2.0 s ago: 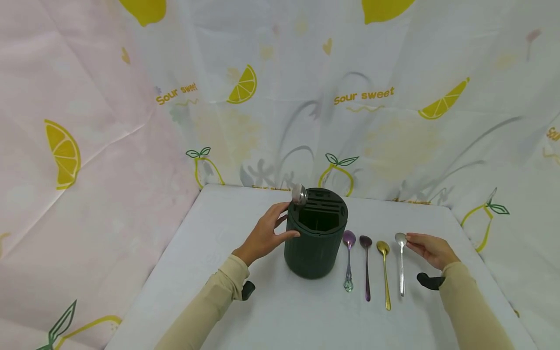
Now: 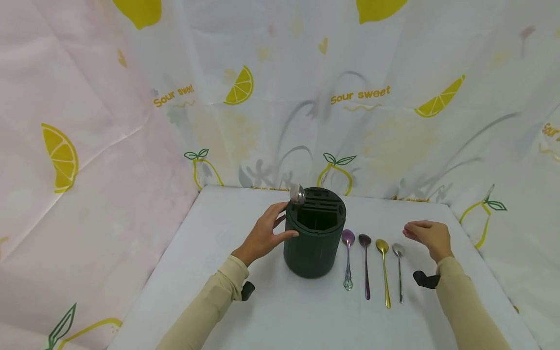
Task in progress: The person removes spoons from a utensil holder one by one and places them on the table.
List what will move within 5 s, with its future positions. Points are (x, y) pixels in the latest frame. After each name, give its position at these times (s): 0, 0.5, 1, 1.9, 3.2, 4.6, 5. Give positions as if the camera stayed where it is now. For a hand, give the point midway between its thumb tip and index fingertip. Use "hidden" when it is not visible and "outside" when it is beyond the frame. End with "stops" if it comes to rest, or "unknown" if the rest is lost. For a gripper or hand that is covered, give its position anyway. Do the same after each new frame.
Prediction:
large spoon with dark patterned handle: (298, 195) (298, 195) (298, 195) (298, 195) (302, 196) (360, 168) (379, 180)
right hand: (403, 226) (378, 201) (340, 194) (300, 201) (304, 192) (375, 148) (390, 158)

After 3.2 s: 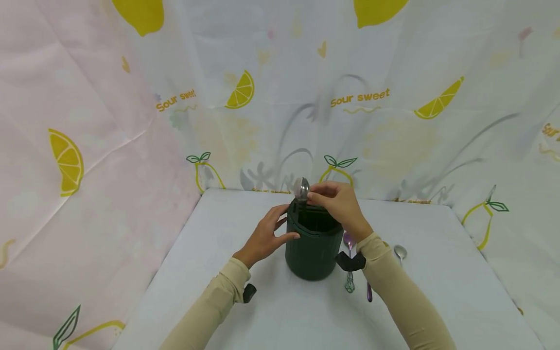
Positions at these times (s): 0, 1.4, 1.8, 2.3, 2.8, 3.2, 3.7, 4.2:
large spoon with dark patterned handle: (302, 197) (360, 170) (378, 182) (394, 202) (406, 220) (411, 238) (419, 256) (420, 269)
right hand: (304, 194) (374, 150) (389, 160) (403, 176) (412, 195) (417, 212) (422, 229) (422, 243)

